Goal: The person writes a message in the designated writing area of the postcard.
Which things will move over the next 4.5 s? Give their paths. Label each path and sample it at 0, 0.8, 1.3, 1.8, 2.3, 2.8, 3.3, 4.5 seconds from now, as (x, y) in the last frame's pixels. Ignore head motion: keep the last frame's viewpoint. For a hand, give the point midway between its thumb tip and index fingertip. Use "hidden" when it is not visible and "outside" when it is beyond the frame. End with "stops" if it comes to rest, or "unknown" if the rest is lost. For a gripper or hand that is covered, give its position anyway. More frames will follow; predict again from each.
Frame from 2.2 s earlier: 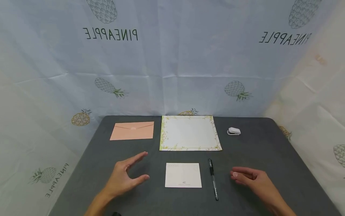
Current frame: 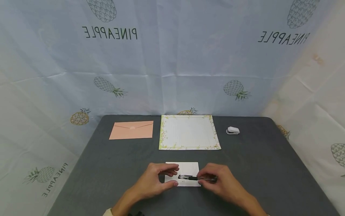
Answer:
black and clear pen: (199, 178) (195, 176) (198, 180) (209, 181) (225, 175) (224, 174) (223, 173) (226, 169)
pen cap: (183, 177) (175, 175) (177, 177) (164, 171) (152, 165) (148, 160) (145, 163) hidden
right hand: (198, 183) (197, 179) (189, 181) (199, 183) (214, 174) (212, 172) (212, 172) (214, 167)

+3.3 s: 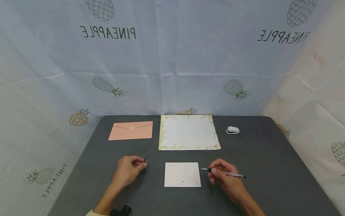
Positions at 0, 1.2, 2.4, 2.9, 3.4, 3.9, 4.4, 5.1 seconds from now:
black and clear pen: (223, 173) (226, 169) (202, 159) (198, 160) (196, 163) (195, 165) stops
pen cap: (144, 163) hidden (137, 167) stops
white postcard: (182, 175) (182, 175) (194, 172) stops
left hand: (144, 166) (157, 167) (181, 176) stops
right hand: (212, 172) (214, 167) (191, 160) (188, 162) (186, 165) (186, 167) stops

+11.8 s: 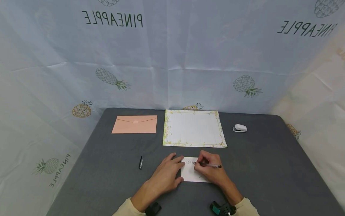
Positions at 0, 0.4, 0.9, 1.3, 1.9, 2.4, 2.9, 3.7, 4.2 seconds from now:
black and clear pen: (208, 164) (209, 165) (209, 165) (209, 166) (209, 164) (203, 165) (202, 166) (200, 169) (200, 169)
right hand: (198, 166) (199, 166) (199, 166) (199, 167) (198, 165) (193, 166) (192, 167) (190, 170) (191, 170)

